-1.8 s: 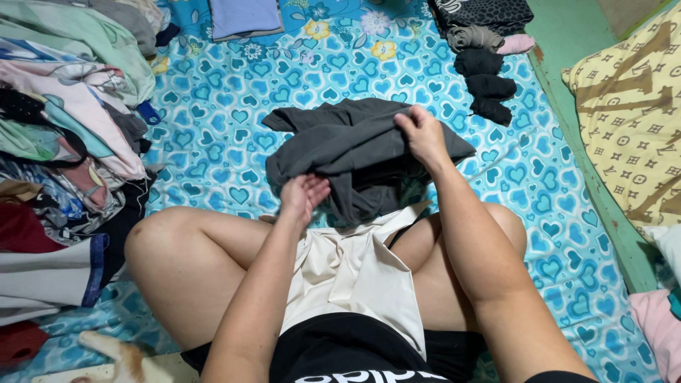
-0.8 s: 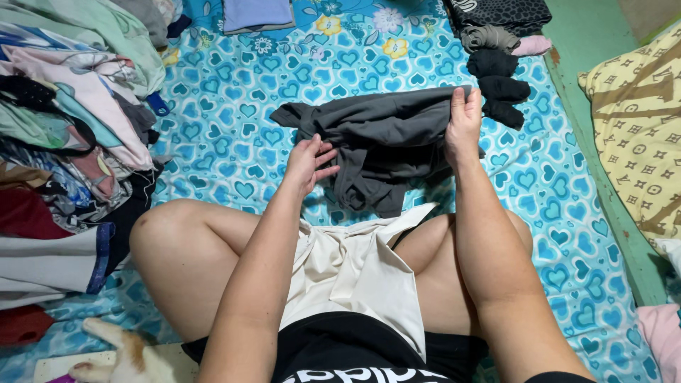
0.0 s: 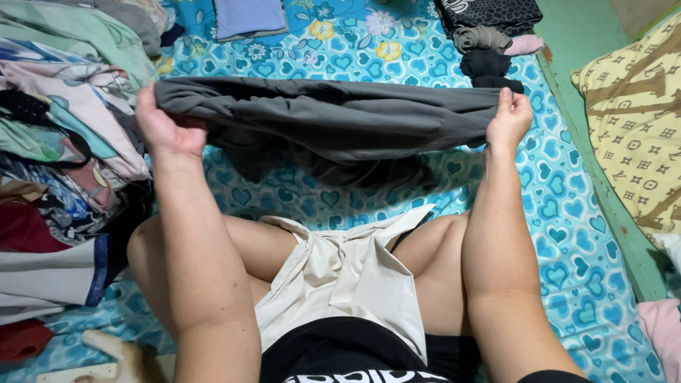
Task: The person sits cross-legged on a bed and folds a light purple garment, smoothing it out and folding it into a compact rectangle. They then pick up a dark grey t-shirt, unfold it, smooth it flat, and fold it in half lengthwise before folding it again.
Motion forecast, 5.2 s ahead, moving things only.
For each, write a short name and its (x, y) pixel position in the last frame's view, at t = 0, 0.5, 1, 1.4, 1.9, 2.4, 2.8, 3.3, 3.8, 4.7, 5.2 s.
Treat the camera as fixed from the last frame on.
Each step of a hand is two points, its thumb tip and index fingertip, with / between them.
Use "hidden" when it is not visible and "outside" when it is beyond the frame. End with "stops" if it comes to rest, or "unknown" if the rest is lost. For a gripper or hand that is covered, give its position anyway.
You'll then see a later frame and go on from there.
dark grey t-shirt: (335, 122) (338, 183) (338, 158) (351, 160) (364, 160) (362, 162) (349, 171) (341, 157) (350, 154) (337, 140) (334, 151)
left hand: (148, 82)/(167, 76) (375, 168)/(382, 114) (303, 134)/(311, 116) (323, 141)/(321, 122) (340, 159)/(331, 129) (339, 163)/(332, 140) (308, 147)/(307, 128) (294, 119)/(318, 119) (281, 126)/(289, 125) (212, 141)/(219, 141) (279, 151)/(272, 142)
right hand: (504, 90)/(500, 100) (367, 151)/(365, 107) (365, 150)/(354, 124) (369, 141)/(363, 122) (370, 128)/(368, 113) (368, 133)/(365, 121) (350, 156)/(347, 138) (363, 133)/(368, 112) (426, 87)/(422, 87) (436, 100)/(437, 104) (382, 124)/(383, 116)

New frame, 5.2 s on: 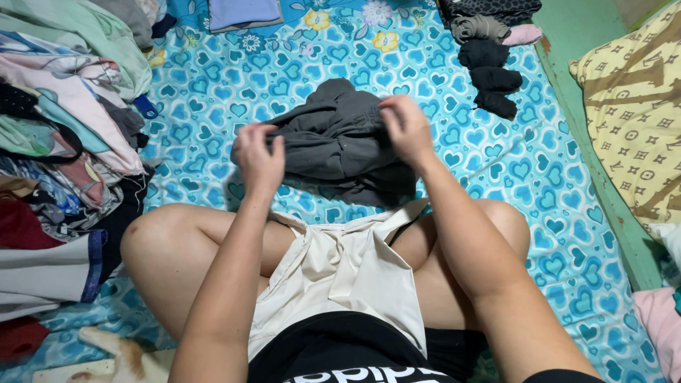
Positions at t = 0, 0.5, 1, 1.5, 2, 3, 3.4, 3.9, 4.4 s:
dark grey t-shirt: (335, 141) (337, 136) (367, 121) (349, 140) (350, 146) (347, 151) (349, 150) (345, 155) (347, 158)
left hand: (279, 142)/(271, 132) (302, 137)/(299, 133) (245, 108)/(242, 106) (314, 133)/(317, 128) (288, 130)/(286, 126) (308, 152)/(307, 146) (322, 155)/(315, 149) (349, 202)/(342, 191) (344, 204)/(347, 190)
right hand: (385, 114)/(387, 105) (370, 118)/(368, 116) (480, 73)/(480, 80) (371, 125)/(371, 120) (389, 119)/(383, 111) (384, 134)/(389, 128) (374, 143)/(377, 135) (363, 160)/(380, 161) (351, 156)/(349, 158)

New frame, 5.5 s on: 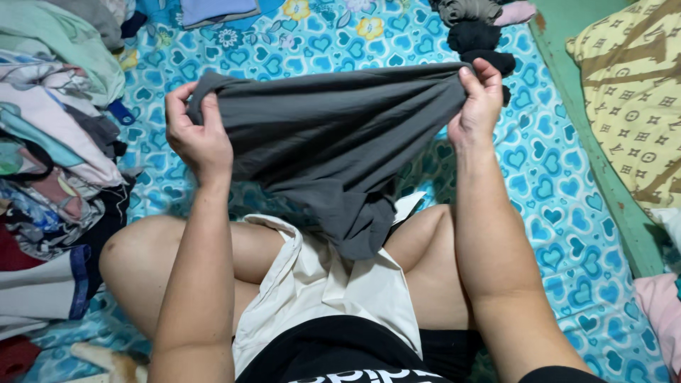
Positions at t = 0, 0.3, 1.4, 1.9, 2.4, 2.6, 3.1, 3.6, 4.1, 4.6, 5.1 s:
dark grey t-shirt: (335, 144) (347, 174) (336, 165) (334, 169) (335, 171) (333, 169) (336, 173) (325, 145) (335, 92) (355, 80) (359, 39)
left hand: (220, 102)/(212, 96) (297, 201)/(288, 198) (215, 134)/(209, 134) (238, 144)/(237, 162) (242, 145)/(243, 149) (205, 134)/(203, 137) (269, 162)/(260, 161) (160, 73)/(138, 67) outside outside outside
right hand: (463, 72)/(475, 64) (435, 101)/(436, 90) (454, 89)/(470, 74) (439, 101)/(453, 85) (429, 108)/(439, 92) (432, 106)/(441, 89) (425, 122)/(434, 100) (505, 56)/(505, 48) outside outside outside

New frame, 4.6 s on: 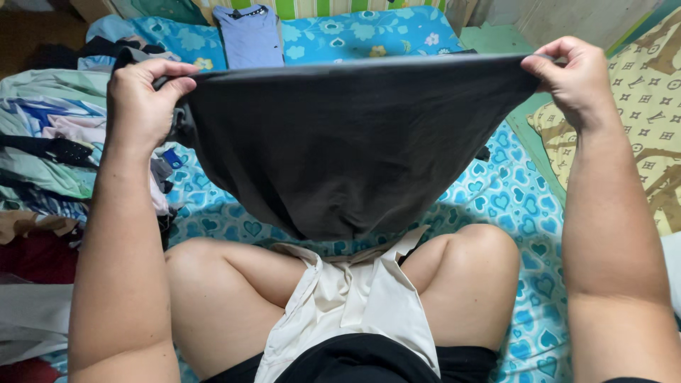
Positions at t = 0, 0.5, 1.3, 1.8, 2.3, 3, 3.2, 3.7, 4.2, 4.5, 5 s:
dark grey t-shirt: (338, 138) (340, 109) (324, 167) (320, 174) (313, 164) (318, 156) (315, 150) (317, 151) (307, 147) stops
left hand: (192, 85)/(191, 67) (138, 43)/(126, 35) (234, 107)/(232, 102) (251, 99)/(236, 81) (323, 107)/(310, 94) (325, 103)/(312, 89) (326, 102)/(313, 87) (314, 99)/(297, 87) (315, 99)/(305, 85) (293, 99)/(272, 88) (305, 114)/(289, 100)
right hand: (524, 59)/(530, 55) (567, 30)/(570, 33) (403, 53)/(407, 50) (394, 64)/(401, 51) (393, 77)/(392, 73) (417, 114)/(422, 108) (413, 110)/(416, 103) (399, 59)/(409, 56) (320, 98)/(325, 79) (363, 72)/(380, 57) (342, 112)/(354, 91)

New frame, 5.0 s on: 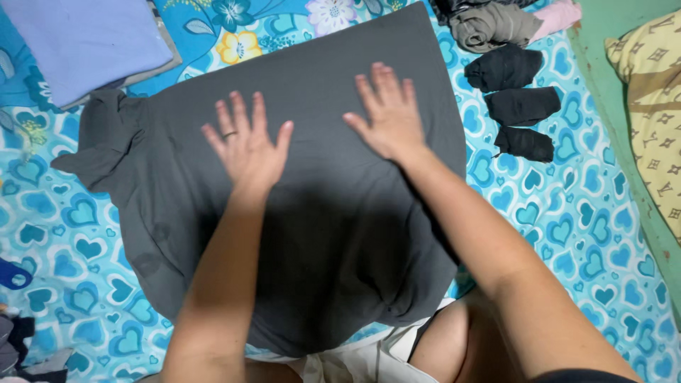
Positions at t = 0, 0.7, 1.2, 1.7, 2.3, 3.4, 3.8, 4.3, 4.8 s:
dark grey t-shirt: (296, 183) (322, 190) (333, 195) (324, 193) (329, 189) (339, 235) (348, 231) (349, 231) (340, 221)
left hand: (287, 125)/(255, 95) (367, 320)/(350, 311) (317, 273)/(316, 258) (278, 261)/(273, 254) (326, 295)/(298, 283) (283, 340)/(276, 322) (288, 321)/(292, 296) (292, 372)/(302, 353) (341, 291)/(325, 282)
right hand: (348, 119)/(364, 76) (442, 236)/(445, 236) (432, 217)/(426, 213) (425, 210)/(427, 211) (430, 220)/(434, 192) (525, 251)/(517, 249) (555, 236)/(553, 233) (514, 263)/(514, 238) (470, 172)/(469, 168)

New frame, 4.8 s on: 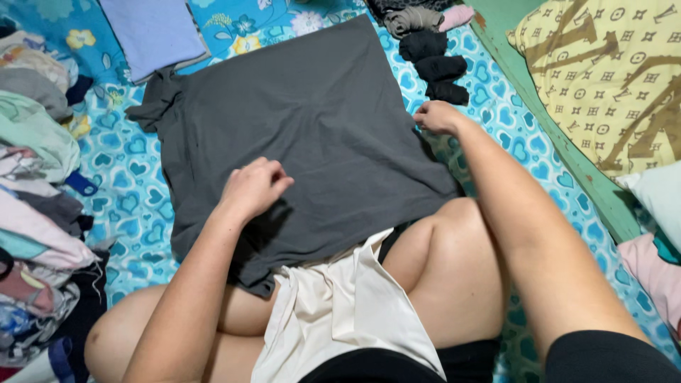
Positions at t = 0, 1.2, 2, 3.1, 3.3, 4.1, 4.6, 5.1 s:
dark grey t-shirt: (300, 154) (282, 154) (280, 132) (271, 141) (267, 142) (253, 137) (237, 128) (241, 130)
left hand: (289, 183)/(278, 181) (196, 197)/(184, 192) (217, 191)/(213, 185) (138, 180)/(136, 181) (137, 175)/(136, 181) (134, 173)/(123, 176) (138, 184)/(121, 187) (123, 190)/(111, 179)
right hand: (416, 118)/(419, 118) (194, 133)/(193, 127) (191, 95)/(198, 99) (145, 113)/(139, 98) (138, 132)/(131, 126) (125, 118)/(115, 112) (108, 126)/(112, 118) (112, 125)/(110, 116)

